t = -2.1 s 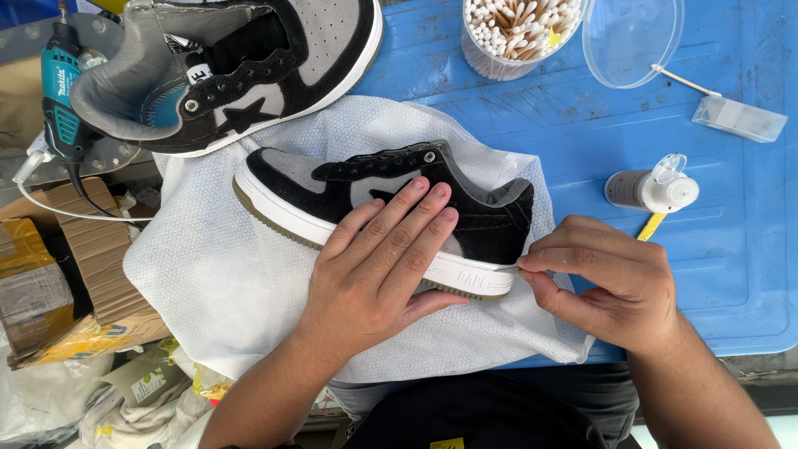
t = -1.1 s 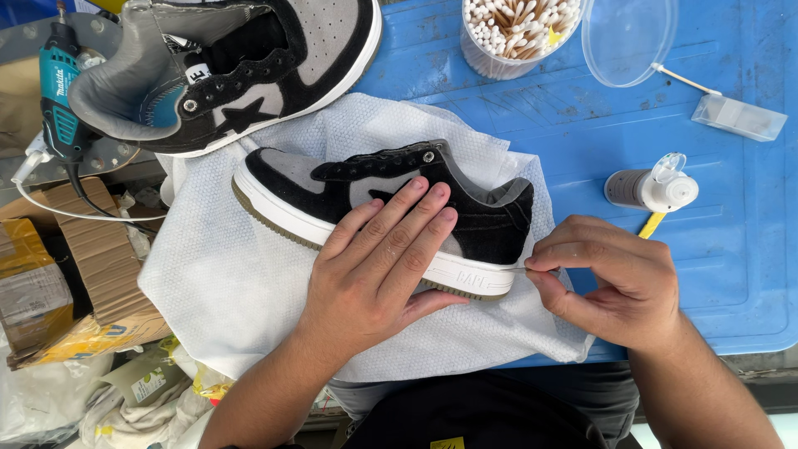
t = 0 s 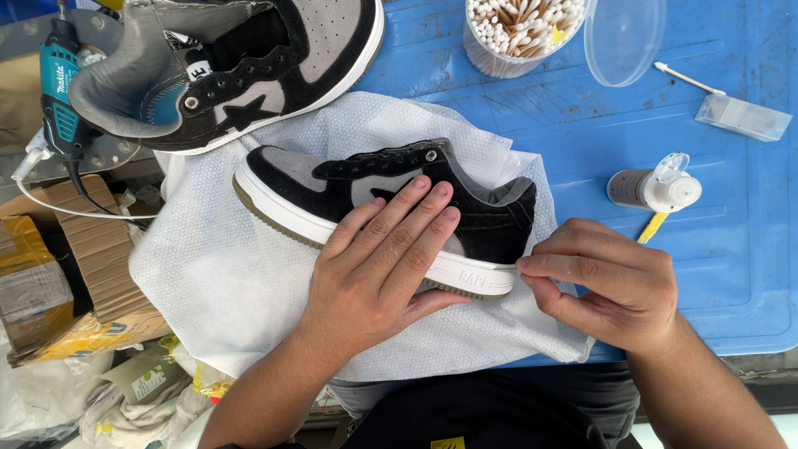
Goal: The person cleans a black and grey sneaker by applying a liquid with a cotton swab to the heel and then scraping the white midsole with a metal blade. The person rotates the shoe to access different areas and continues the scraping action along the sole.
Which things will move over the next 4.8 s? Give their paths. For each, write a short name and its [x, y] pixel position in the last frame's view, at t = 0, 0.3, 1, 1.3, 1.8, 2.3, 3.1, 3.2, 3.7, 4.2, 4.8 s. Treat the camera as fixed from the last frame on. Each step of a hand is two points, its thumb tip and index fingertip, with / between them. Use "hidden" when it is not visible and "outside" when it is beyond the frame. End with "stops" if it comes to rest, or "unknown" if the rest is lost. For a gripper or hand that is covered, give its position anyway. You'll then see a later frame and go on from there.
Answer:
metal blade: [511, 267] [509, 266] [541, 269] [533, 273] [524, 270] [522, 270] [517, 271] stops
right hand: [522, 278]/[527, 262] [527, 276]/[527, 257] [559, 275]/[564, 261] [549, 277]/[558, 270] [533, 275]/[545, 271] [531, 274]/[544, 270] [525, 277]/[536, 271] [523, 279]/[534, 272] [528, 277]/[537, 274] [522, 279]/[532, 275] [523, 279]/[529, 276]

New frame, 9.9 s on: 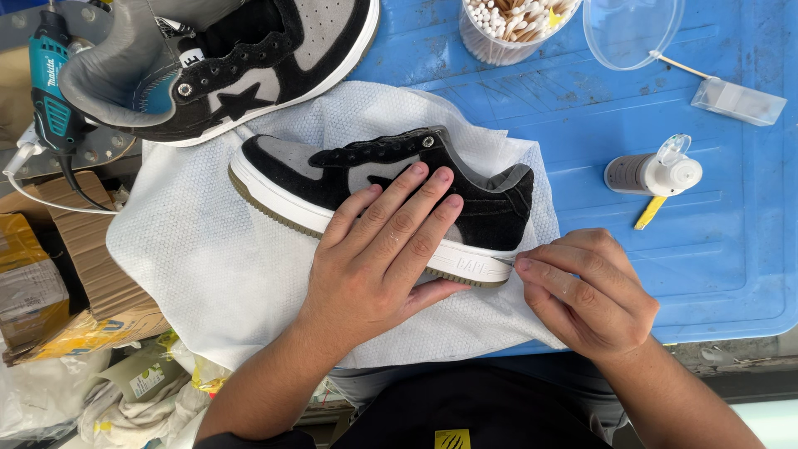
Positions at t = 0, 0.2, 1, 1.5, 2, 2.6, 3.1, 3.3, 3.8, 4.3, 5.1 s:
metal blade: [507, 262] [510, 262] [505, 262] [506, 262] [504, 259] [509, 258] [509, 257] [512, 255] [516, 257] [530, 306] [514, 262]
right hand: [512, 271]/[524, 263] [513, 270]/[525, 264] [511, 269]/[521, 262] [512, 269]/[523, 262] [511, 269]/[519, 257] [516, 263]/[528, 258] [517, 262]/[526, 256] [518, 261]/[528, 256] [522, 261]/[534, 258] [544, 297]/[549, 304] [572, 271]/[580, 259]

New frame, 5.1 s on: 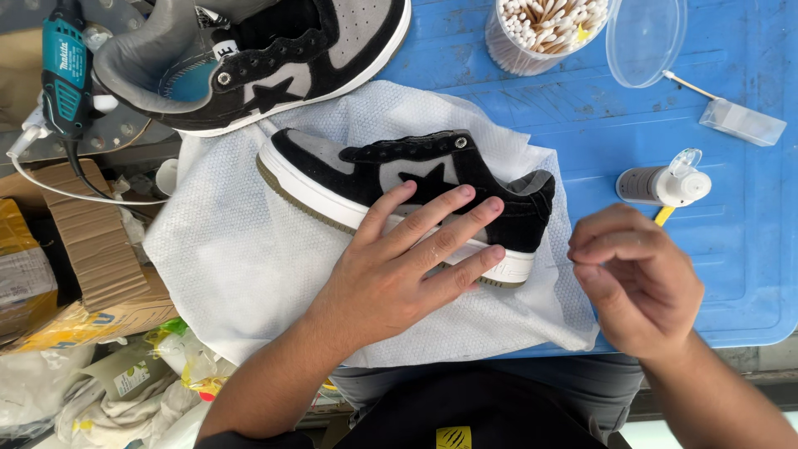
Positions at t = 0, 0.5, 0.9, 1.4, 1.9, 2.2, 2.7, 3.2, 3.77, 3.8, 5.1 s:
black and grey sneaker: [405, 200] [394, 197] [391, 184] [393, 182] [392, 182] [392, 182] [393, 180] [392, 181] [392, 181] [392, 182] hidden
metal blade: [526, 257] [517, 226] [515, 219] [510, 215] [510, 215] [508, 215] [509, 215] [506, 215] [504, 216] [504, 217] [507, 231]
left hand: [479, 291]/[501, 256] [472, 271]/[481, 202] [478, 253]/[469, 181] stops
right hand: [581, 268]/[590, 256] [538, 236]/[538, 211] [528, 222]/[529, 208] [522, 217]/[527, 205] [521, 218]/[525, 206] [521, 221]/[525, 205] [522, 220]/[525, 206] [522, 220]/[524, 207] [518, 222]/[522, 209] [518, 222]/[522, 209] [507, 244]/[525, 240]

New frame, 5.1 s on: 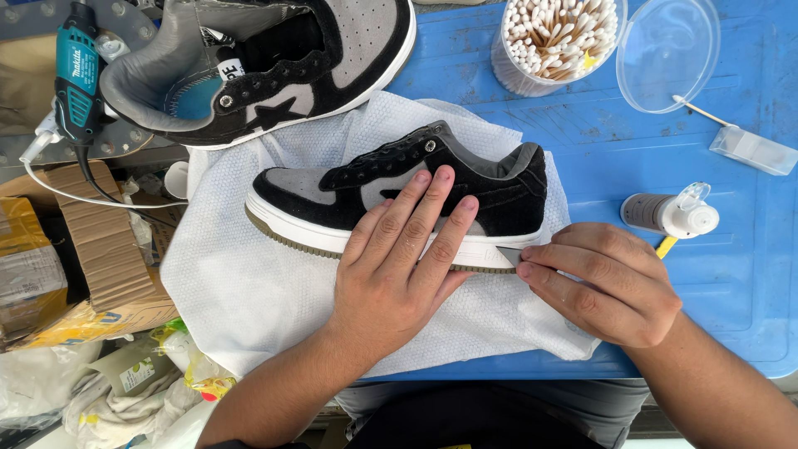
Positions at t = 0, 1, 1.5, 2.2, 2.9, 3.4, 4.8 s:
metal blade: [512, 256] [511, 254] [510, 252] [510, 252] [511, 252] [517, 251] [556, 249]
right hand: [512, 268]/[530, 266] [509, 270]/[523, 266] [515, 265]/[523, 256] [514, 269]/[523, 258] [512, 273]/[521, 263] [514, 270]/[528, 261] [556, 255]/[559, 235]

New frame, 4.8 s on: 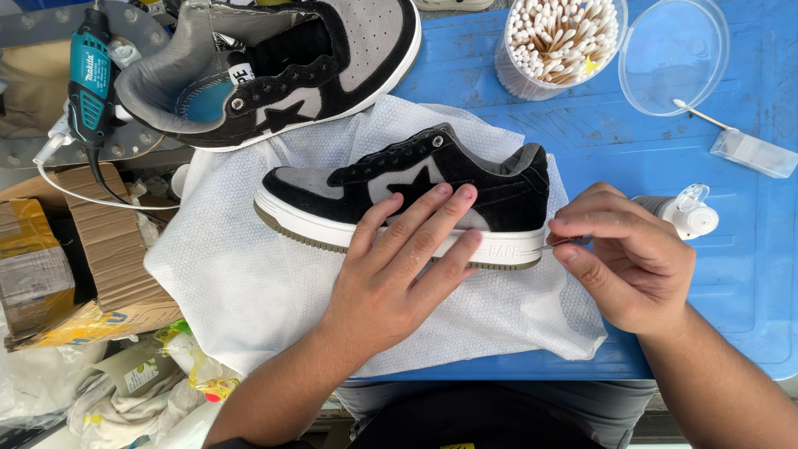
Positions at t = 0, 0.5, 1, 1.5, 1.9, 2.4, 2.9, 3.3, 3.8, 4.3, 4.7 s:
metal blade: [559, 243] [550, 276] [525, 293] [564, 283] [569, 290] [576, 299] [547, 264] [547, 264] [547, 264] [541, 284] [539, 277]
left hand: [476, 271]/[476, 242] [475, 273]/[463, 248] [477, 279]/[473, 217] [473, 266]/[487, 222] [482, 280]/[466, 244] [478, 260]/[491, 195] [488, 249]/[486, 195] [490, 247]/[486, 194] [488, 249]/[485, 196] stops
right hand: [559, 252]/[562, 232] [558, 279]/[561, 273] [552, 296]/[550, 294] [579, 286]/[579, 286] [606, 244]/[612, 239] [555, 301]/[558, 279] [512, 284]/[542, 226] [497, 282]/[522, 232] [527, 280]/[550, 242] [542, 297]/[543, 261] [514, 274]/[526, 231]

